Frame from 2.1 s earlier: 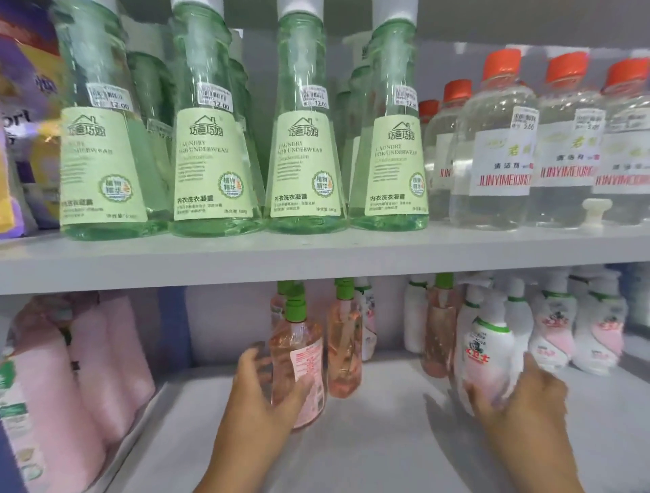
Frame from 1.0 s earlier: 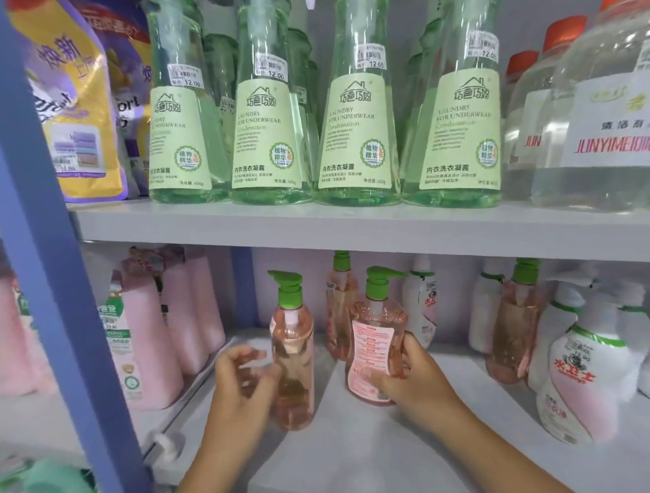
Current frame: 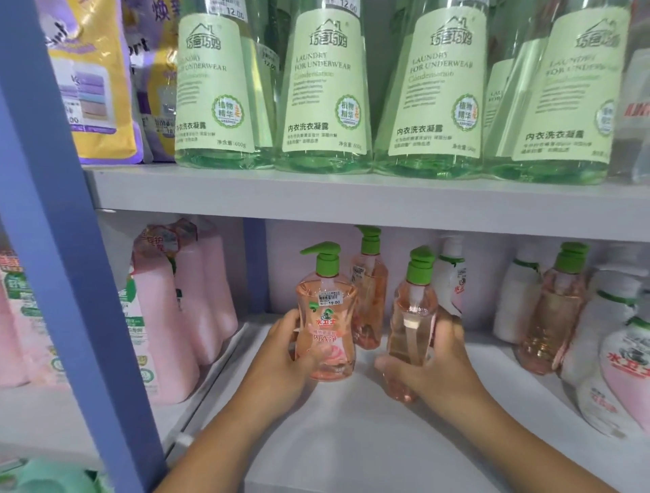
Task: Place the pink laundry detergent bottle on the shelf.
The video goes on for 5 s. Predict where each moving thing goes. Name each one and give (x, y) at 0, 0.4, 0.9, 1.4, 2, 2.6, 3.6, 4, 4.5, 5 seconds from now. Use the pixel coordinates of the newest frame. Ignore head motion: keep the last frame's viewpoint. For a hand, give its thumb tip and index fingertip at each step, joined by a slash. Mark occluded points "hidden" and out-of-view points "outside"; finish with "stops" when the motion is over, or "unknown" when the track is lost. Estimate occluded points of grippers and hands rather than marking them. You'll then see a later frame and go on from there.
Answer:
pink bottle with green pump: (326, 323) (342, 317) (350, 320) (338, 325) (359, 327) stops
pink bottle with green pump: (412, 333) (398, 325) (403, 327) (416, 335) stops
pink bottle with green pump: (368, 295) (368, 295) (368, 295) (368, 295) (444, 305) (468, 414) (314, 373) (319, 371) (323, 369) (320, 349)
pink bottle with green pump: (552, 315) (552, 315) (552, 315) (552, 315) (552, 315) (552, 315) (498, 374) (400, 381) (395, 364) (390, 354)
left hand: (330, 343)/(327, 316) (327, 349)/(324, 317) (324, 344)/(322, 314) (326, 338)/(315, 314) (317, 337)/(299, 314) (462, 422)/(429, 343) (329, 370)/(301, 322) (327, 376)/(315, 325) (333, 380)/(311, 320) (330, 369)/(323, 329)
right hand: (378, 361)/(408, 316) (382, 372)/(392, 331) (367, 369)/(388, 336) (432, 283)/(425, 279) (418, 272)/(424, 267) (506, 284)/(494, 263) (498, 327)/(491, 251) (393, 390)/(433, 301) (394, 388)/(415, 325) (383, 387)/(406, 324)

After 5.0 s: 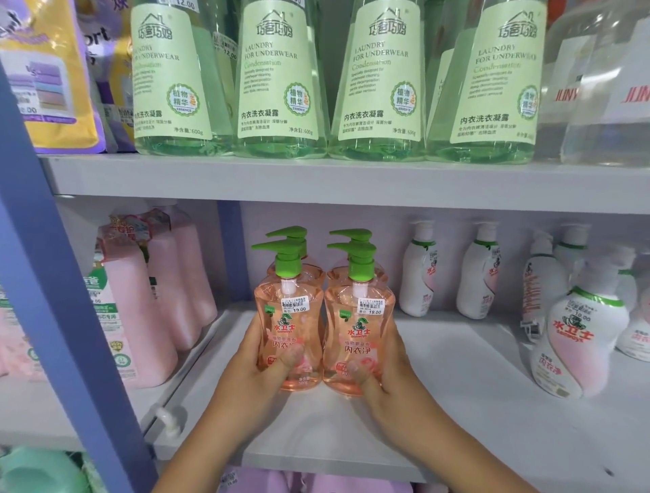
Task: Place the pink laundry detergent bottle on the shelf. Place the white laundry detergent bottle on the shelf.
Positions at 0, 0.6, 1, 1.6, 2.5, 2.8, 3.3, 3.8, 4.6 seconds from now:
white pump bottle: (638, 323) (638, 323) (638, 323) (638, 323) (638, 323) (638, 323) (638, 323) (638, 323) outside
left hand: (300, 346)/(294, 309) (294, 352)/(269, 325) (649, 425)/outside outside outside outside outside outside outside/(629, 320)
right hand: (351, 361)/(373, 302) (368, 348)/(383, 308) outside outside outside outside outside outside outside

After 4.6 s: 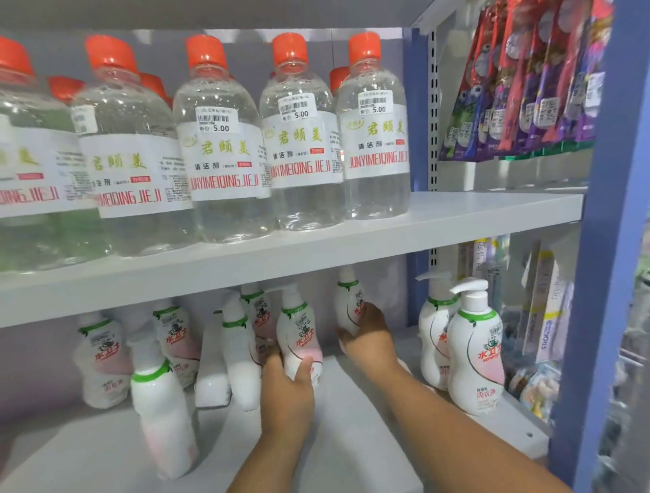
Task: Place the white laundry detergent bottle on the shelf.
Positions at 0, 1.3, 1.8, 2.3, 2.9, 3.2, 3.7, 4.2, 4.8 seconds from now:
white pump bottle: (475, 354) (475, 354) (475, 354) (475, 354) (465, 352) (459, 348) (454, 348) (462, 351) (462, 351)
white pump bottle: (300, 341) (366, 347) (383, 347) (386, 331) stops
white pump bottle: (351, 307) (418, 366) (422, 363) (425, 368) (416, 367) (412, 367) (412, 366) (412, 359) (412, 359)
white pump bottle: (164, 415) (164, 415) (164, 415) (164, 415) (164, 415) (164, 415) (164, 415) (164, 415) (140, 435)
left hand: (306, 358)/(292, 357) (364, 372)/(365, 350) (384, 379)/(382, 350) (370, 358)/(366, 337) (429, 400)/(401, 367) (419, 400)/(399, 372) (423, 396)/(389, 365) (188, 396)/(148, 385) (147, 480)/(143, 426)
right hand: (338, 331)/(358, 315) (401, 400)/(434, 364) (401, 399)/(441, 362) (472, 389)/(498, 355) (468, 383)/(470, 350) (463, 384)/(463, 350) (461, 383)/(464, 346) (404, 415)/(393, 387) (222, 393)/(235, 362)

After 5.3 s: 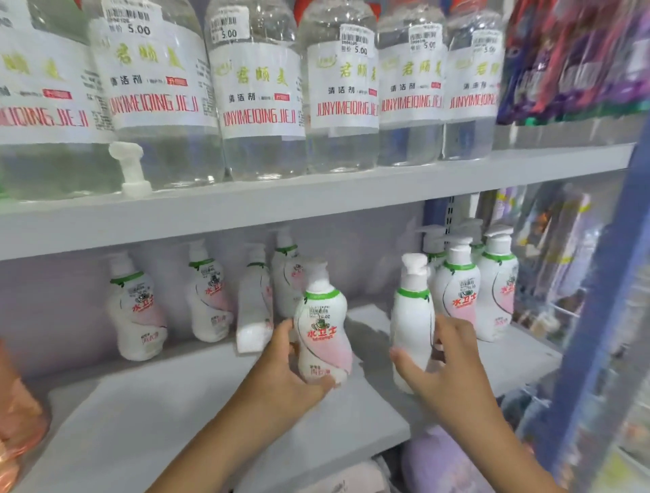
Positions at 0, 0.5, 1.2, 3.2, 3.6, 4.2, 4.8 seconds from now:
white pump bottle: (323, 333) (373, 307) (380, 291) (384, 284) stops
white pump bottle: (412, 330) (424, 328) (415, 317) stops
white pump bottle: (254, 307) (254, 307) (254, 307) (257, 295) (208, 327) (266, 328) (335, 304)
white pump bottle: (288, 276) (288, 276) (288, 276) (288, 276) (289, 279) (341, 343) (376, 336)
left hand: (333, 379)/(317, 328) (371, 333)/(364, 316) (384, 333)/(381, 309) (276, 305)/(243, 303) (219, 347)/(202, 328) (274, 360)/(265, 341) (373, 365)/(348, 342)
right hand: (391, 356)/(411, 324) (404, 357)/(427, 316) (395, 354)/(438, 323) (429, 337)/(419, 338) (270, 292)/(298, 277) (309, 366)/(345, 350) (468, 350)/(484, 324)

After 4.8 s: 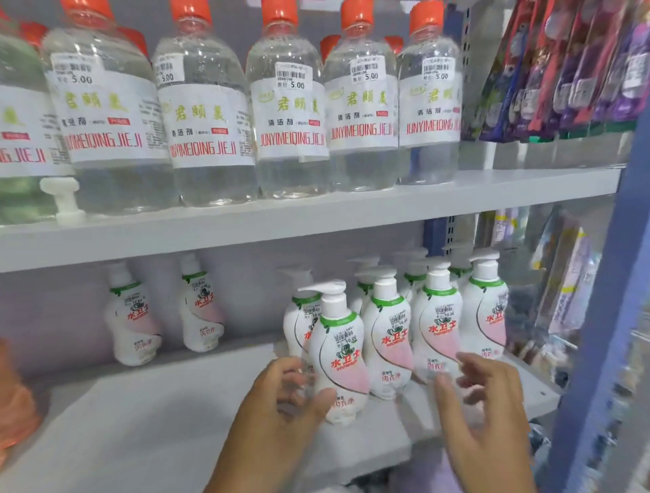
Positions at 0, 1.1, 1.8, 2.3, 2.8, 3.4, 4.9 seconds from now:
white pump bottle: (484, 313) (490, 316) (494, 316) (493, 316) (460, 321) stops
white pump bottle: (301, 325) (311, 304) (311, 305) (311, 305) (311, 305) (311, 305) (258, 335)
white pump bottle: (339, 361) (335, 365) (328, 355) (330, 341) (330, 341) (330, 341) (317, 361)
white pump bottle: (132, 320) (132, 320) (132, 320) (132, 320) (133, 322) (127, 340) (121, 342)
white pump bottle: (200, 309) (200, 309) (200, 309) (200, 309) (200, 309) (194, 309) (167, 344)
left hand: (333, 391)/(310, 364) (299, 328)/(303, 320) (329, 374)/(314, 324) (295, 362)/(272, 335) (144, 325)/(118, 323) (137, 349)/(125, 345) (268, 335)/(258, 317)
right hand: (431, 384)/(453, 356) (497, 322)/(490, 312) (473, 348)/(484, 317) (472, 347)/(486, 310) (257, 352)/(256, 336) (165, 332)/(197, 327) (281, 395)/(346, 338)

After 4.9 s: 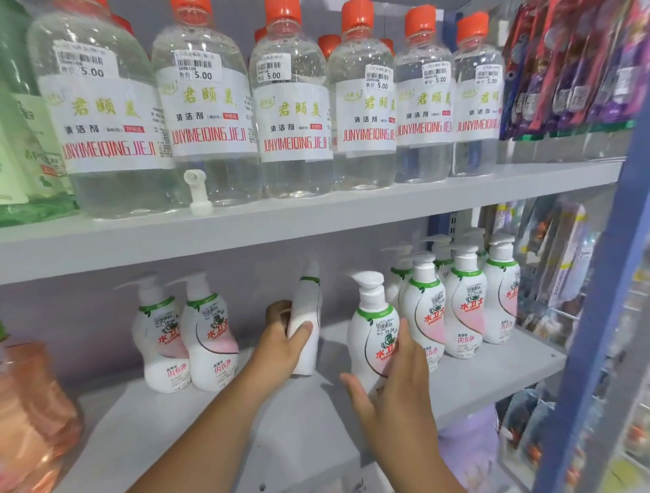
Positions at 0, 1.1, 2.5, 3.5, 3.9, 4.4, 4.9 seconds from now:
white pump bottle: (305, 323) (348, 312) (355, 294) stops
white pump bottle: (374, 341) (376, 329) stops
white pump bottle: (160, 341) (160, 341) (160, 341) (301, 315) (303, 318) (304, 303) (304, 303)
white pump bottle: (209, 341) (209, 341) (207, 339) (331, 349) (330, 345) (332, 350) (341, 349)
left hand: (307, 324)/(293, 308) (352, 337)/(347, 313) (147, 332)/(103, 322) (311, 335)/(306, 315) (313, 344)/(304, 324) (291, 331)/(284, 326) (348, 371)/(314, 353)
right hand: (340, 376)/(399, 318) (360, 363)/(394, 341) (185, 362)/(220, 316) (302, 382)/(352, 330) (310, 375)/(351, 338) (338, 370)/(363, 339) (492, 316)/(503, 285)

